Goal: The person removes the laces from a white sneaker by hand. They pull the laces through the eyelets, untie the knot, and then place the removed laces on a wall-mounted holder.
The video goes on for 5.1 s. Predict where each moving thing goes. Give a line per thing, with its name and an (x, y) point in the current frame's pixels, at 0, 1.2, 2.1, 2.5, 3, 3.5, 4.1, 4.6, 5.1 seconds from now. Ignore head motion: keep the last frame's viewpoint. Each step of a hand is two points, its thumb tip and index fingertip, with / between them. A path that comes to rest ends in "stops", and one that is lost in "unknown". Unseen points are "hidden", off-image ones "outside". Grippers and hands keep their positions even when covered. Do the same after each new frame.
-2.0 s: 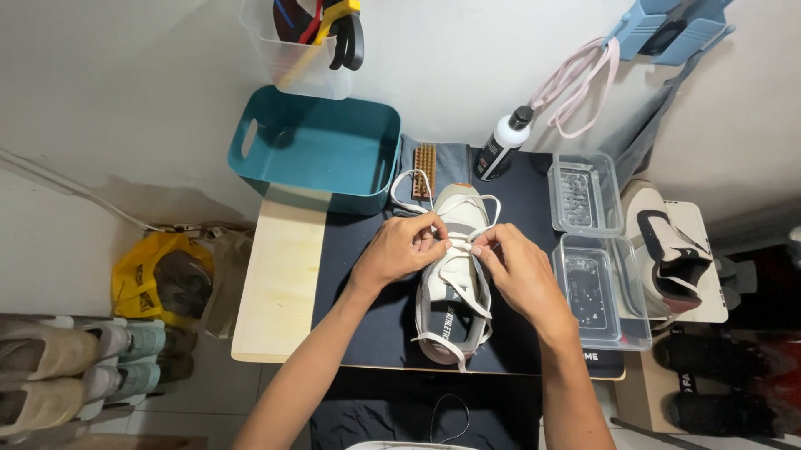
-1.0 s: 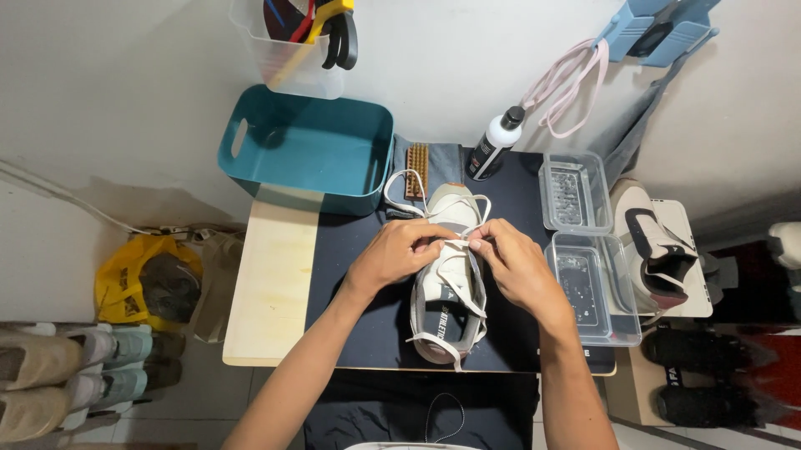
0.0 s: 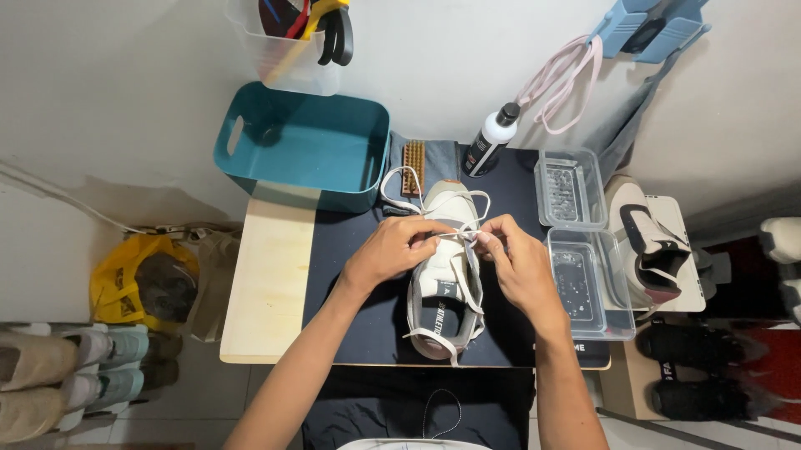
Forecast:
white shoelace: (462, 234) (464, 231) (465, 233) (479, 229) (470, 232) (472, 230) (474, 233) (465, 235) (472, 232)
right hand: (483, 232)/(480, 238) (475, 242)/(476, 239) (471, 245)/(476, 243) (517, 225)/(546, 214) (474, 247)/(476, 243) (516, 239)/(548, 209) (513, 223)/(517, 225) (472, 248)/(477, 238) (519, 217)/(520, 226)

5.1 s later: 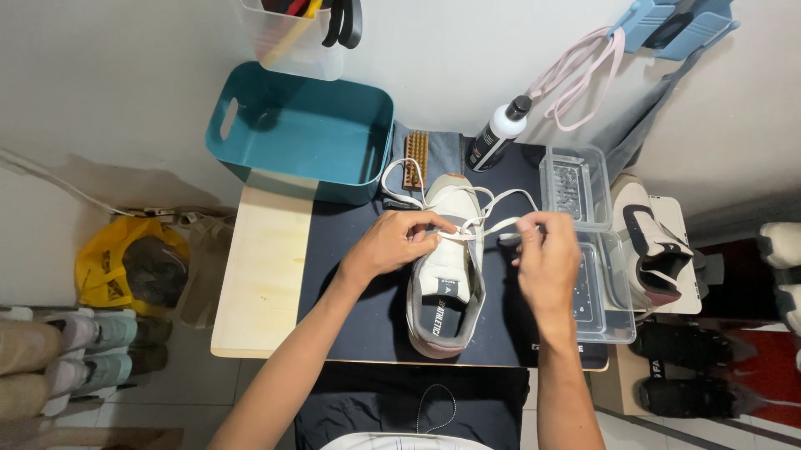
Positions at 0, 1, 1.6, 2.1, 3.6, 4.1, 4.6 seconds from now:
white shoelace: (476, 231) (458, 236) (447, 232) (437, 229) (437, 211) (446, 207) (430, 212)
left hand: (435, 242)/(448, 230) (430, 227)/(438, 222) (436, 239)/(435, 219) (435, 247)/(437, 217) (431, 209)/(428, 206) (437, 227)/(437, 226) (421, 203)/(418, 207)
right hand: (526, 217)/(526, 226) (483, 259)/(485, 263) (462, 240)/(458, 229) (444, 237)/(448, 231) (445, 229)/(444, 232) (457, 202)/(458, 198) (443, 225)/(439, 224)

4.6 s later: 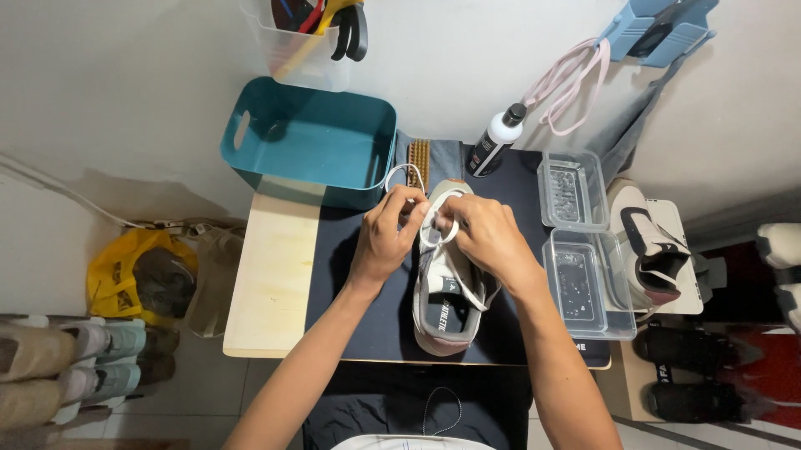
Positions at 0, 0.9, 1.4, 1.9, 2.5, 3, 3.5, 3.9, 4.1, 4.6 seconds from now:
white shoelace: (433, 210) (425, 206) (447, 205) (432, 205) (447, 195) (440, 192) (425, 184) (457, 188) (461, 192) (485, 193)
left hand: (424, 201)/(422, 205) (416, 191)/(413, 194) (442, 231)/(440, 218) (423, 194)/(422, 197) (442, 225)/(439, 222) (445, 207)/(441, 212) (434, 241)/(430, 202) (443, 230)/(440, 210) (447, 229)/(444, 191) (459, 237)/(463, 233)
right hand: (445, 222)/(442, 222) (440, 230)/(439, 224) (464, 192)/(465, 195) (442, 229)/(440, 228) (465, 197)/(465, 202) (446, 228)/(446, 225) (444, 210)/(442, 203) (468, 195)/(468, 197) (471, 205)/(473, 202) (505, 191)/(513, 172)

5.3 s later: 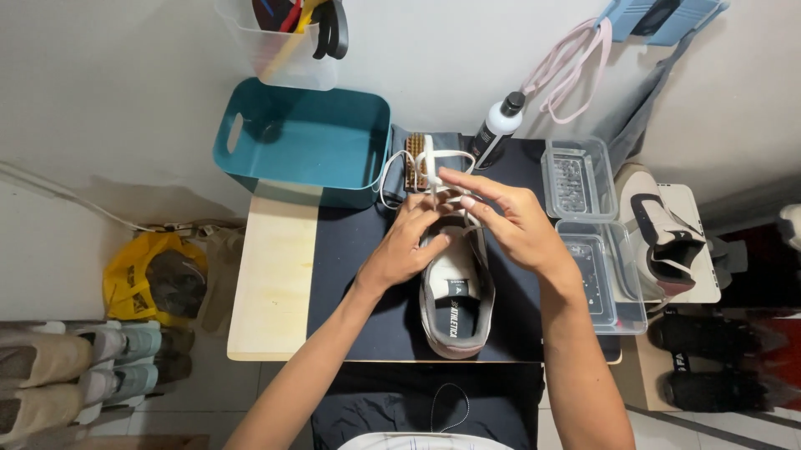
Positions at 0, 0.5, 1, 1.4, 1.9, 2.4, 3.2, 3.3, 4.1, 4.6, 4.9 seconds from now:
white shoelace: (434, 179) (439, 196) (426, 194) (435, 200) (454, 197) (437, 195) (449, 204) (450, 202) (461, 205) (529, 215) (489, 203)
left hand: (451, 238)/(457, 215) (433, 215)/(434, 189) (462, 259)/(459, 227) (433, 233)/(446, 217) (440, 237)/(447, 219) stops
right hand: (463, 198)/(442, 176) (487, 217)/(505, 171) (479, 198)/(478, 165) (467, 226)/(476, 226) (506, 206)/(527, 202) (474, 225)/(483, 230) (484, 236)/(484, 221) (480, 236)/(479, 230) (485, 234)/(480, 213) (621, 197)/(620, 195) (520, 218)/(524, 189)

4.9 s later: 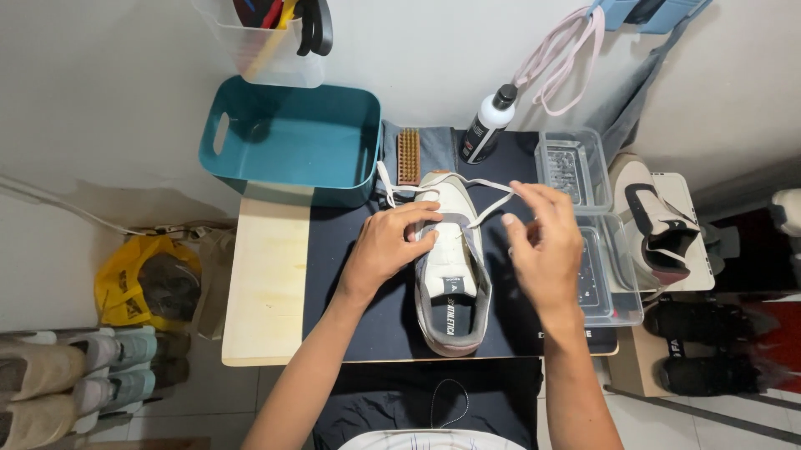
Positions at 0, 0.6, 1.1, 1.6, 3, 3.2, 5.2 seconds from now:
white shoelace: (482, 200) (484, 195) (490, 197) (493, 201) (498, 200) (501, 197) (610, 122)
left hand: (433, 234)/(440, 220) (437, 235)/(442, 219) (435, 237)/(442, 221) (437, 240)/(442, 224) (427, 191)/(435, 178) (433, 191)/(439, 172) (627, 68)/(611, 134)
right hand: (513, 214)/(517, 184) (480, 226)/(478, 226) (482, 226)/(478, 225) (483, 227)/(480, 227) (478, 243)/(486, 226) (490, 233)/(493, 221) unknown

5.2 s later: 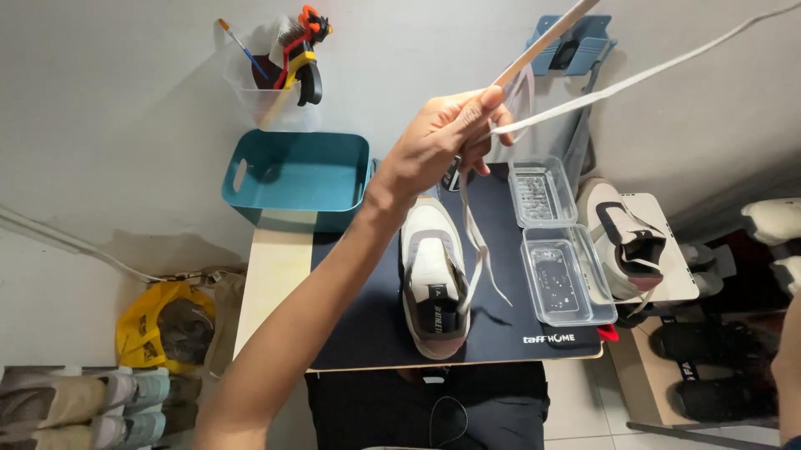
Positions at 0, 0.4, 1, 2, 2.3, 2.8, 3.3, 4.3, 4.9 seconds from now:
white shoelace: (498, 127) (493, 93) (568, 133) (558, 54) (613, 51) (568, 19) (589, 38) (540, 88) (521, 104)
left hand: (493, 91)/(508, 138) (472, 82)/(481, 124) (599, 87)/(571, 108) unknown

